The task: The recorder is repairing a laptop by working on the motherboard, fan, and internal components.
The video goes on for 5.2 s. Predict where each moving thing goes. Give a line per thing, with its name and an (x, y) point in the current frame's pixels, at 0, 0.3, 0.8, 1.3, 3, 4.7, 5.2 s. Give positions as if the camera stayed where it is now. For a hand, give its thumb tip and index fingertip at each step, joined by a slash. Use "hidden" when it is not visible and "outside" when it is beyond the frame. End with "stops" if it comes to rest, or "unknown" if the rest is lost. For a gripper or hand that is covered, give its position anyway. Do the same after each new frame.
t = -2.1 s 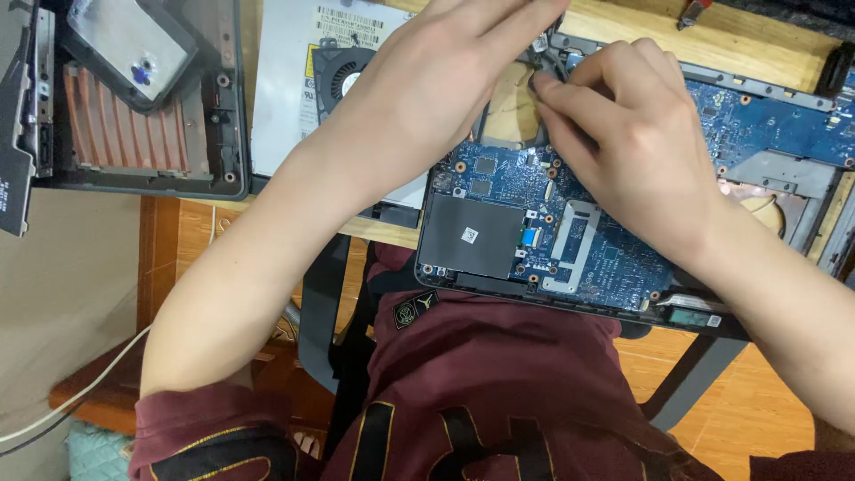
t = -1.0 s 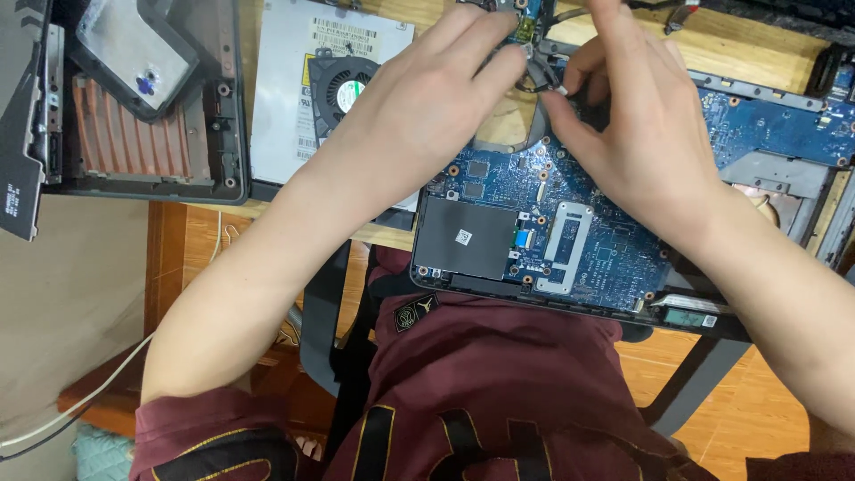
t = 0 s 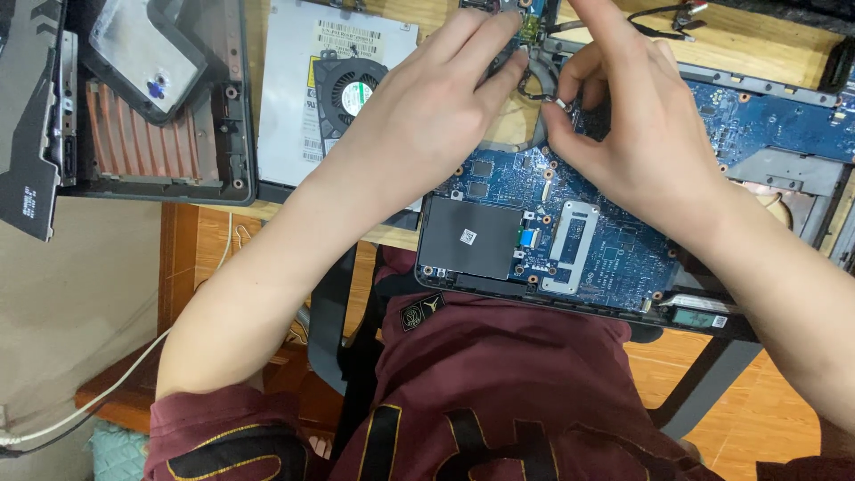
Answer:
black laptop cable bundle with connectors: (544, 88) (544, 88) (543, 87) (591, 17) (615, 21) (541, 111) (541, 111)
left hand: (480, 100)/(505, 53) (484, 97)/(505, 52) (488, 93)/(492, 63) (476, 98)/(520, 37) unknown
right hand: (561, 112)/(586, 15) (562, 111)/(587, 14) (559, 113)/(584, 19) (615, 64)/(605, 47) (609, 52)/(620, 40) outside unknown

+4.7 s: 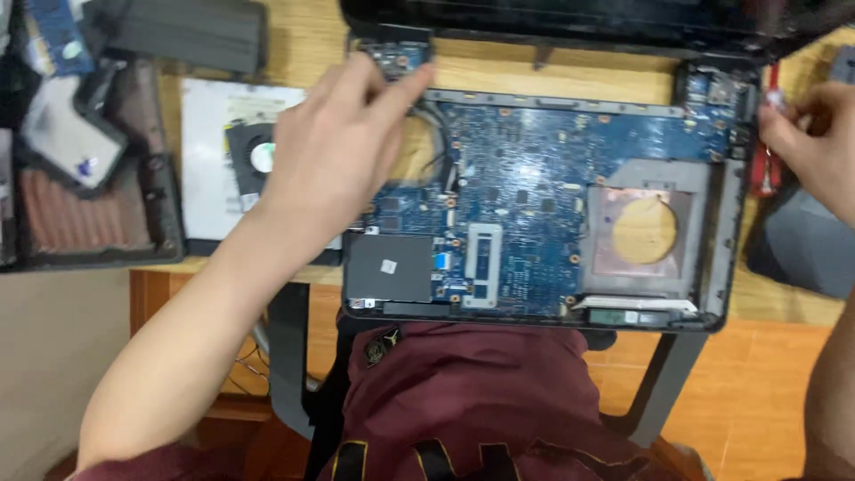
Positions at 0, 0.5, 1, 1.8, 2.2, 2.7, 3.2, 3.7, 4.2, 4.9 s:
red-handled screwdriver: (768, 134) (755, 98) (735, 42) (635, 232) (560, 255) (481, 279) (546, 290) (573, 304) (714, 146) outside
left hand: (399, 118)/(422, 78) (392, 150)/(407, 87) (402, 143)/(416, 79) (525, 290)/(525, 250) (422, 285)/(439, 270) (385, 295)/(396, 277) (432, 344)/(426, 290) (455, 355)/(454, 325) (410, 202)/(400, 150) (433, 167)/(422, 120)

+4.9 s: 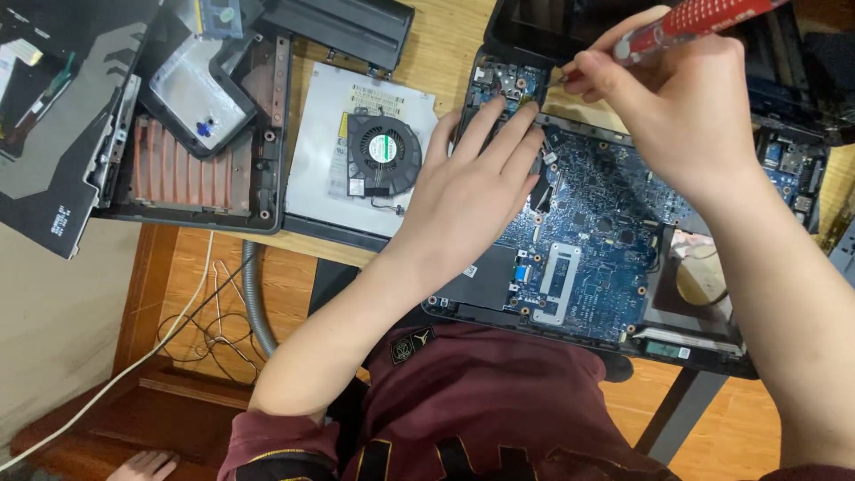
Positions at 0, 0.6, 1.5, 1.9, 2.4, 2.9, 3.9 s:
red-handled screwdriver: (655, 35) (615, 40) (602, 50) (619, 52) (619, 61) (626, 58) (610, 53)
left hand: (534, 180)/(536, 132) (528, 175)/(539, 120) (514, 180)/(533, 127) (505, 184)/(530, 140) (510, 190)/(535, 141) (505, 189)/(541, 139) (503, 188)/(533, 139)
right hand: (593, 59)/(595, 61) (575, 59)/(584, 63) (577, 73)/(594, 63) (576, 76)/(594, 75) (567, 78)/(577, 83) (581, 78)/(591, 81) (586, 69)/(586, 72)

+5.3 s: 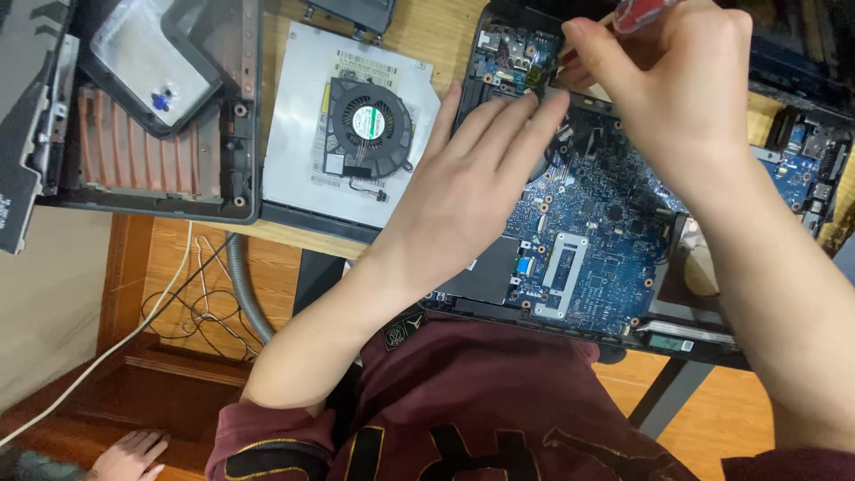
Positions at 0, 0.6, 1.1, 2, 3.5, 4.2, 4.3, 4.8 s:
red-handled screwdriver: (637, 12) (669, 27) (630, 29) (668, 48) (661, 122) (603, 147) (604, 147) (598, 159)
black laptop cable bundle with connectors: (554, 150) (554, 150) (554, 150) (554, 150) (554, 150) (563, 166) (563, 165) (562, 173)
left hand: (510, 167)/(547, 91) (516, 171)/(547, 114) (516, 171)/(545, 115) (522, 174)/(535, 136) (526, 180)/(552, 120) (526, 180)/(543, 127) (525, 175)/(538, 128) (538, 187)/(536, 139)
right hand: (585, 29)/(590, 48) (598, 46)/(597, 59) (582, 52)/(606, 62) (589, 66)/(612, 73) (623, 158)/(633, 139) (580, 200)/(604, 148) (581, 201)/(604, 150) (580, 214)/(601, 153)

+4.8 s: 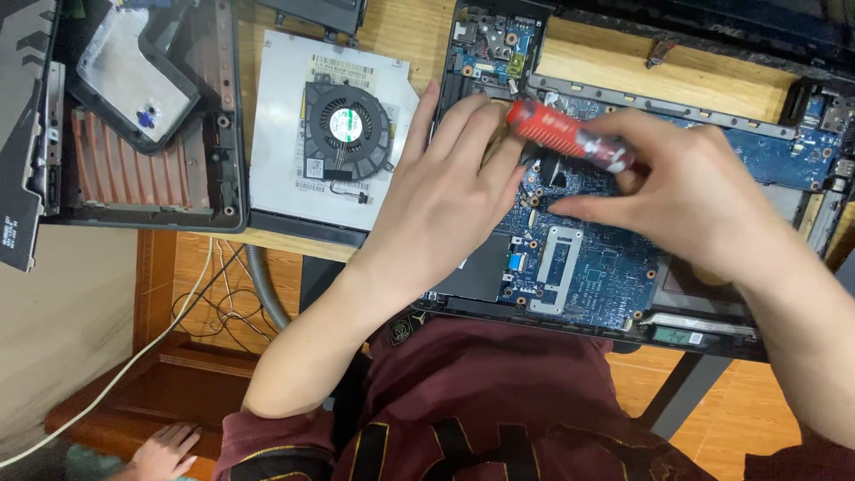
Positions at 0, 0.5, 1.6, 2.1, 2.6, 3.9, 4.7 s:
red-handled screwdriver: (588, 144) (658, 90) (590, 90) (589, 89) (597, 75) hidden (639, 150)
black laptop cable bundle with connectors: (549, 160) (568, 121) (552, 136) (544, 133) (547, 128) (558, 136) (558, 136)
left hand: (522, 176)/(517, 128) (509, 173)/(524, 119) (523, 133)/(531, 90) (477, 71)/(492, 33) (489, 78)/(517, 3) (471, 120)/(503, 49) (487, 128)/(508, 60)
right hand: (572, 202)/(592, 138) (614, 139)/(620, 123) (573, 126)/(592, 99) (569, 130)/(584, 104) (572, 123)/(585, 107) (811, 26)/(725, 67) (603, 142)/(606, 90)

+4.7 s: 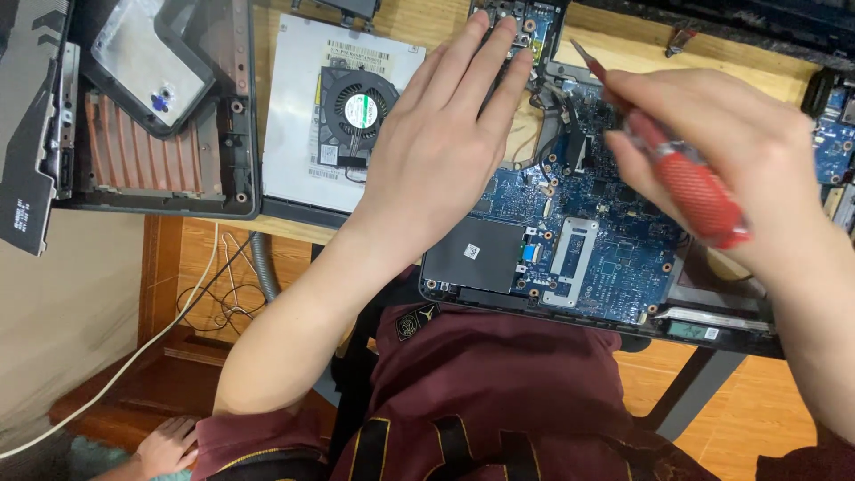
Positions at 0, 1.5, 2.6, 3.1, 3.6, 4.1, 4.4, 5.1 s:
red-handled screwdriver: (655, 144) (662, 167) (616, 185) (607, 185) (662, 156) (576, 193) (611, 159) (578, 159)
black laptop cable bundle with connectors: (572, 128) (572, 128) (551, 137) (560, 141) (593, 113) (540, 158) (553, 143) (556, 142)
left hand: (496, 121)/(519, 51) (494, 148)/(520, 72) (536, 153)/(526, 84) (502, 142)/(530, 84) (504, 145)/(523, 104) (528, 108)/(540, 76) (525, 114)/(538, 88) (557, 123)/(552, 92)
right hand: (616, 135)/(622, 81) (599, 152)/(608, 102) (567, 191)/(585, 143) (559, 193)/(586, 138) (598, 156)/(623, 101) (536, 193)/(558, 143) (569, 151)/(582, 117) (569, 127)/(580, 103)

